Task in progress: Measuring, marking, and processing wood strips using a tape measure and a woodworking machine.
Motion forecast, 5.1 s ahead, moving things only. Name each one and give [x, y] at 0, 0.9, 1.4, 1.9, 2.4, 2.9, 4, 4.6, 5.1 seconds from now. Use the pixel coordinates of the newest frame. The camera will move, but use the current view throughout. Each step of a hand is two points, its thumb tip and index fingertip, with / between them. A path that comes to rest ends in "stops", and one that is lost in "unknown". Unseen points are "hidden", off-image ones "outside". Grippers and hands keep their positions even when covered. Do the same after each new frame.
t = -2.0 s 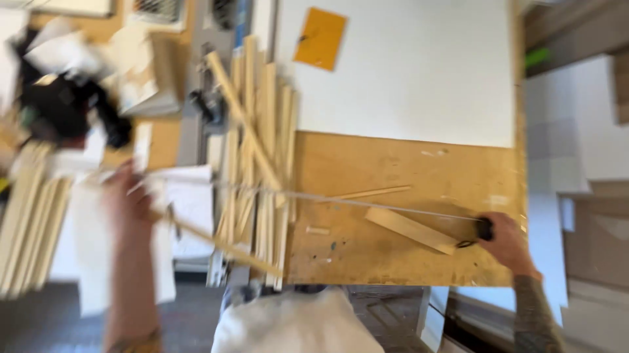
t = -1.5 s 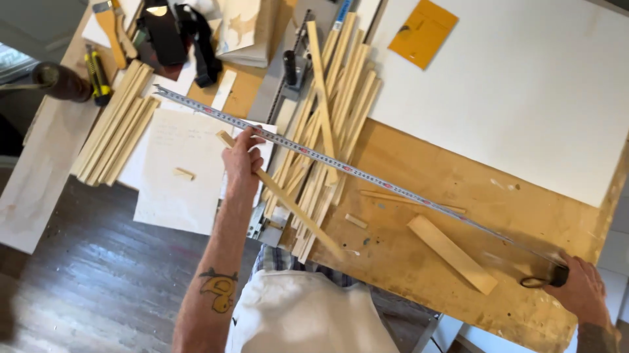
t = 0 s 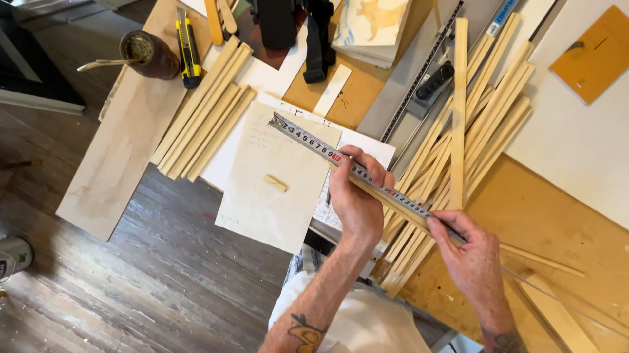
tape measure with black and blue case: [418, 209] [444, 216] [477, 221] [470, 218] [470, 217] [485, 223] [406, 184] [462, 206] [442, 180]
long grooved wood strip: [413, 218] [423, 213] [437, 208] [436, 208] [435, 208] [438, 204] [401, 190] [417, 186] [435, 183]
left hand: [347, 158]/[360, 154] [333, 144]/[353, 146] [326, 126]/[342, 122] [326, 124]/[340, 121] [330, 125]/[346, 121] [329, 119]/[343, 116] [331, 116]/[350, 118] [328, 106]/[337, 111] [338, 104]/[360, 106]
right hand: [429, 223]/[428, 221] [456, 236]/[455, 216] [507, 245]/[503, 233] [500, 244]/[499, 235] [502, 244]/[499, 235] [523, 253]/[515, 235] [206, 338]/[174, 344] [469, 292]/[470, 283] [238, 208]/[242, 204]

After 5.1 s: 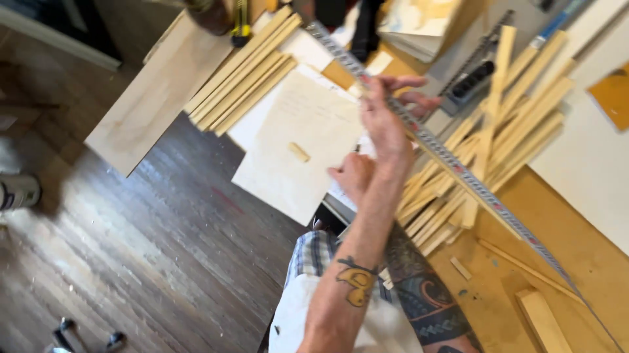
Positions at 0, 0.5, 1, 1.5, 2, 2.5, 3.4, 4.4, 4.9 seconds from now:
tape measure with black and blue case: [462, 175] [468, 184] [470, 196] [427, 189] [403, 180] [409, 185] [412, 182] [414, 186] [414, 188]
long grooved wood strip: [454, 176] [455, 182] [454, 191] [435, 207] [417, 206] [420, 210] stops
blue pencil: [326, 147] [326, 147] [394, 169] [519, 208] [474, 224] [474, 226] [481, 220] [488, 225] [488, 232]
left hand: [371, 80]/[393, 87] [369, 75]/[389, 77] [364, 86]/[385, 89] [356, 114]/[383, 121] [360, 134]/[390, 139] [360, 135]/[393, 143] [359, 128]/[390, 136] [359, 130]/[393, 138] [356, 136]/[391, 142]
right hand: [248, 175]/[252, 172] [245, 149]/[250, 149] [349, 219]/[354, 220] [459, 208]/[462, 183] [429, 206]/[440, 194] [430, 207]/[442, 204] [428, 202]/[437, 195] [431, 207]/[437, 198] [430, 207]/[443, 199]

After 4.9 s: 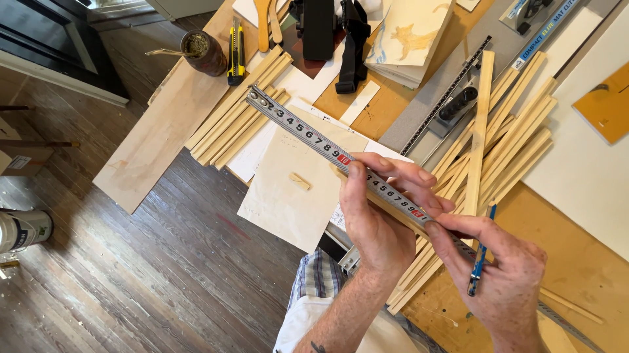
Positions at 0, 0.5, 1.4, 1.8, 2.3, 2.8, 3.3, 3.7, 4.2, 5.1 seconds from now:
tape measure with black and blue case: [413, 211] [415, 212] [416, 213] [416, 212] [423, 210] [489, 249] [510, 269] [540, 280] [531, 279] [531, 277]
long grooved wood strip: [423, 232] [424, 234] [425, 236] [426, 235] [421, 221] [456, 239] [453, 242] [482, 251] [475, 252] [477, 251]
blue pencil: [482, 251] [486, 250] [488, 253] [488, 253] [485, 243] [572, 284] outside [613, 336] [600, 330] [613, 343]
left hand: [354, 165]/[387, 169] [358, 167]/[393, 170] [359, 167]/[394, 170] [358, 168]/[393, 169] [351, 155]/[382, 159] [357, 149]/[381, 145] [356, 145]/[365, 137] [349, 137]/[354, 127] [341, 140]/[349, 121] [326, 139]/[325, 111]
right hand: [430, 228]/[442, 219] [433, 228]/[444, 223] [435, 230]/[448, 225] [436, 229]/[448, 224] [424, 230]/[431, 214] [514, 276]/[516, 256] outside/[595, 278] [565, 303]/[582, 306] [557, 301]/[565, 298] [587, 317]/[579, 315]

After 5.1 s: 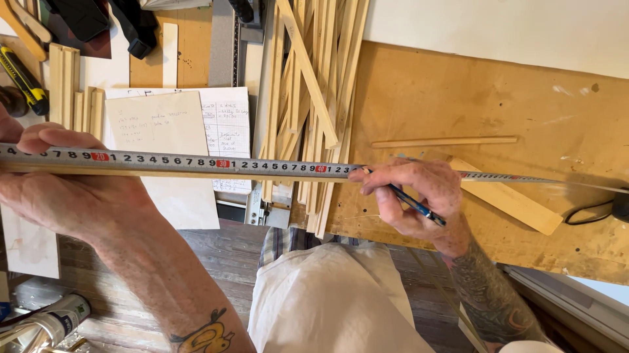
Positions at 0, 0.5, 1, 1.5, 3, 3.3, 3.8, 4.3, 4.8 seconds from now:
tape measure with black and blue case: [320, 169] [322, 170] [316, 167] [243, 158] [325, 159] stops
long grooved wood strip: [241, 176] [240, 177] [235, 176] [234, 177] [244, 165] stops
blue pencil: [406, 197] [396, 199] [385, 183] [395, 182] stops
right hand: [375, 183]/[370, 185] [362, 179]/[364, 183] [352, 174]/[351, 163] [363, 165]/[368, 163] [371, 173]/[371, 177] [369, 172]/[368, 178] stops

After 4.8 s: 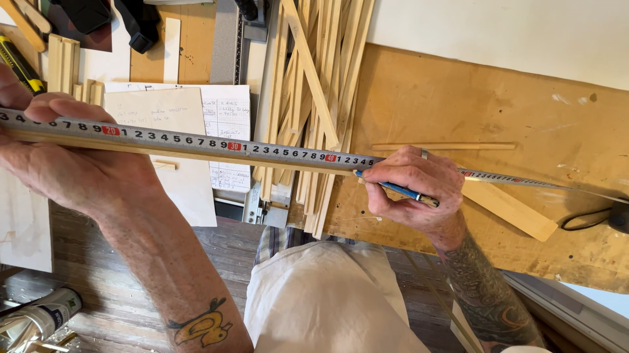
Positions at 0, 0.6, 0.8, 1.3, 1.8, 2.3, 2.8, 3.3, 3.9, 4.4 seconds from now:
tape measure with black and blue case: [330, 158] [329, 158] [328, 158] [329, 160] [328, 158] [336, 137] [384, 85] [625, 204] stops
long grooved wood strip: [248, 162] [248, 161] [247, 161] [248, 162] [248, 161] [225, 129] [296, 181] [333, 226] [435, 235] [438, 238]
blue pencil: [396, 188] [394, 187] [393, 188] [394, 189] [393, 188] [415, 148] [413, 112] [431, 264] [527, 255] [533, 261]
small wood offcut: [371, 187] [371, 187] [371, 187] [371, 187] [371, 187] [371, 187] [371, 187] [371, 187] [440, 219] [496, 245]
left hand: outside outside outside outside outside [41, 95]/[35, 45] [189, 160]/[201, 135] [248, 188]/[261, 177] [382, 189]/[387, 189] [482, 248]/[486, 250]
right hand: [368, 173]/[366, 176] [365, 172]/[363, 176] [366, 171]/[364, 175] [366, 173]/[364, 176] [365, 171]/[364, 176] [391, 151]/[388, 144] [400, 105]/[396, 94] [403, 260]/[405, 251] [499, 253]/[512, 248] [505, 254]/[518, 254]

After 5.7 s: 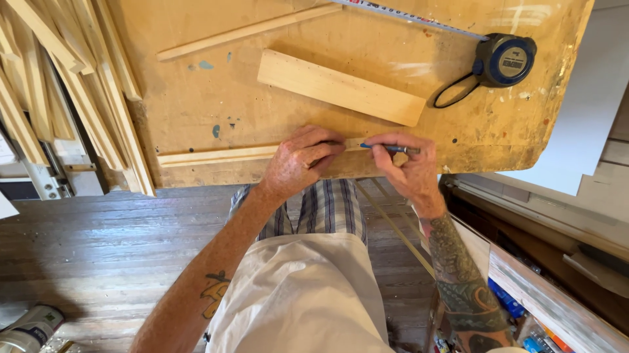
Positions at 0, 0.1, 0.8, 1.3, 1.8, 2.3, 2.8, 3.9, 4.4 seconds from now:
long grooved wood strip: [275, 151] [274, 152] [271, 152] [272, 152] [273, 152] [274, 152] [272, 153] [185, 310] outside
blue pencil: [390, 148] [387, 143] [376, 139] [375, 140] [376, 141] [375, 140] [395, 143] [252, 116] hidden
left hand: [342, 150]/[344, 151] [342, 150]/[345, 152] [340, 148]/[343, 150] [342, 148]/[344, 150] [342, 149]/[345, 150] [341, 149]/[343, 152] [342, 151]/[344, 152] [211, 313]/[215, 322] outside
right hand: [372, 145]/[365, 141] [369, 145]/[364, 140] [362, 144]/[361, 142] [360, 145]/[360, 143] [362, 146]/[360, 143] [358, 145]/[358, 143] [376, 139]/[369, 136] [255, 135]/[277, 122] [96, 285]/[102, 275]

